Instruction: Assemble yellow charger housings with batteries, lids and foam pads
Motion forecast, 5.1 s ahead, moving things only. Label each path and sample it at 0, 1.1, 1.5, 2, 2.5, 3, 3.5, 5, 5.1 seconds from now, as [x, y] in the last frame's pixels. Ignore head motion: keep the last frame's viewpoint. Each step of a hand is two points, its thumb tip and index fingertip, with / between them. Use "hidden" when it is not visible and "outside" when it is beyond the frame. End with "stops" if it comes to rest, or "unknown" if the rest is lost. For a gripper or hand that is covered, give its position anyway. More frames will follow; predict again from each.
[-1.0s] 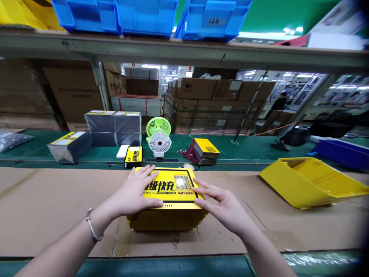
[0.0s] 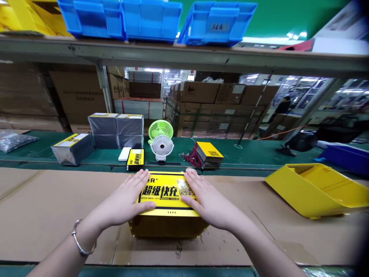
yellow charger housing: [169, 212] [172, 212] [222, 203] [287, 194] [325, 188] [310, 190] stops
yellow printed front label: [167, 191] [170, 175] hidden hidden hidden hidden hidden hidden hidden
yellow QR code panel with wire: [209, 150] [209, 150] [209, 150] [209, 150] [209, 150] [209, 150] [209, 147] [159, 211] [165, 223]
left hand: [154, 203]/[153, 174] [140, 223]/[133, 196] [186, 220]/[186, 204] [175, 212]/[175, 207] [176, 214]/[177, 210] [176, 213]/[177, 210] [177, 214]/[177, 210] [152, 196]/[168, 201] [158, 205]/[171, 208]
right hand: [183, 196]/[183, 172] [205, 213]/[201, 215] [195, 232]/[191, 211] [272, 213]/[271, 200] [304, 187]/[313, 186] [210, 156]/[213, 151] [206, 155]/[207, 155] [165, 230]/[159, 220] [168, 203]/[164, 193]

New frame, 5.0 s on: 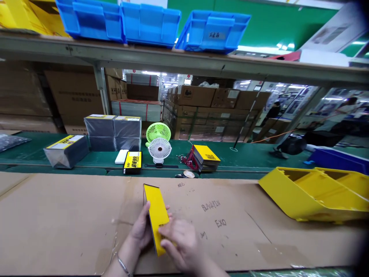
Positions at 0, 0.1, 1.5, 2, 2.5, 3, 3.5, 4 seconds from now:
yellow QR code panel with wire: [157, 218] [164, 231] [154, 215] [153, 212] [153, 205] [162, 207] stops
left hand: [150, 202]/[167, 207] [157, 212]/[170, 214] [141, 197]/[161, 197] [140, 197]/[153, 194] [146, 199]/[137, 188] [136, 196]/[140, 195] [138, 194]/[142, 198] [138, 194]/[142, 195]
right hand: [164, 239]/[158, 228] [167, 209]/[162, 199] unknown

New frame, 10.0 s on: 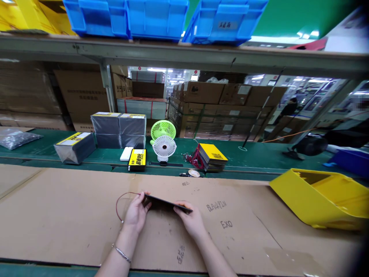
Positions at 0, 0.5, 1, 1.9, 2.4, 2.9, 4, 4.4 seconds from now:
yellow charger housing: hidden hidden hidden hidden outside [2, 187] [110, 237] [155, 269]
yellow QR code panel with wire: [167, 204] [167, 204] [167, 204] [167, 205] [168, 204] [169, 202] [185, 176] [161, 178]
left hand: [144, 192]/[145, 192] [143, 192]/[145, 192] [144, 192]/[145, 192] [144, 193]/[148, 190] [103, 200]/[103, 196] [34, 187]/[21, 179] [118, 175]/[120, 169] [140, 180]/[143, 172]
right hand: [175, 207]/[174, 205] [175, 207]/[174, 205] [175, 206]/[174, 205] [175, 207]/[174, 205] [175, 207]/[174, 207] [176, 207]/[174, 205] [197, 180]/[196, 172] [171, 178]/[171, 173]

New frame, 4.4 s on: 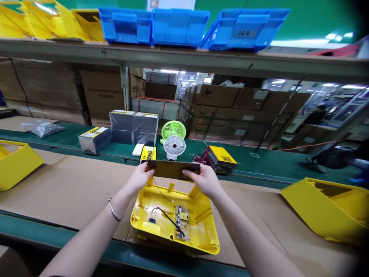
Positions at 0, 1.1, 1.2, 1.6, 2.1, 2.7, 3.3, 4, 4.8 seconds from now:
yellow charger housing: [175, 218] [175, 218] [175, 218] [183, 214] [176, 185] [179, 191] [181, 187] [188, 197] [188, 197]
yellow printed front label: hidden hidden hidden hidden hidden [150, 152] [150, 153] [169, 143] [190, 228]
yellow QR code panel with wire: [174, 170] [169, 178] [168, 180] [168, 182] [177, 176] [179, 181] [181, 177] [178, 181] [178, 181]
white and blue adhesive backing paper: hidden hidden hidden hidden hidden hidden hidden [169, 144] [188, 229]
left hand: [155, 170]/[158, 164] [160, 176]/[164, 171] [160, 176]/[163, 172] [156, 173]/[161, 171] [157, 167]/[157, 161] [162, 166]/[161, 168] [148, 167]/[149, 158] [146, 144]/[143, 138] [186, 208]/[199, 199]
right hand: [184, 171]/[183, 167] [182, 181]/[171, 168] [181, 184]/[171, 173] [179, 180]/[184, 182] [184, 196]/[182, 197] [189, 181]/[189, 170] [194, 170]/[191, 172] [196, 171]/[194, 168] [199, 191]/[197, 191]

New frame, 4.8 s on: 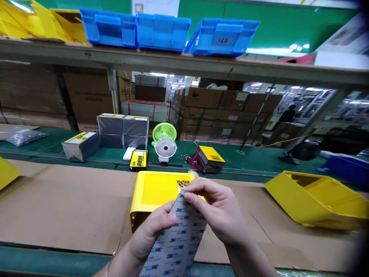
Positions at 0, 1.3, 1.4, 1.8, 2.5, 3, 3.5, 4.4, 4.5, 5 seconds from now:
yellow printed front label: [176, 237] [170, 220] [155, 207] [139, 188] [168, 212] [173, 185] [172, 188] stops
white and blue adhesive backing paper: [176, 237] [168, 234] [170, 223] hidden hidden hidden hidden hidden hidden hidden
left hand: [174, 214]/[187, 203] [159, 195]/[186, 203] [140, 180]/[172, 182] [118, 167]/[144, 159] [145, 184]/[156, 171] [166, 206]/[169, 174] [173, 208]/[170, 177] [178, 202]/[174, 175] [172, 204]/[170, 176] [171, 203]/[169, 176]
right hand: [187, 194]/[185, 194] [189, 203]/[189, 207] [205, 218]/[202, 216] unknown

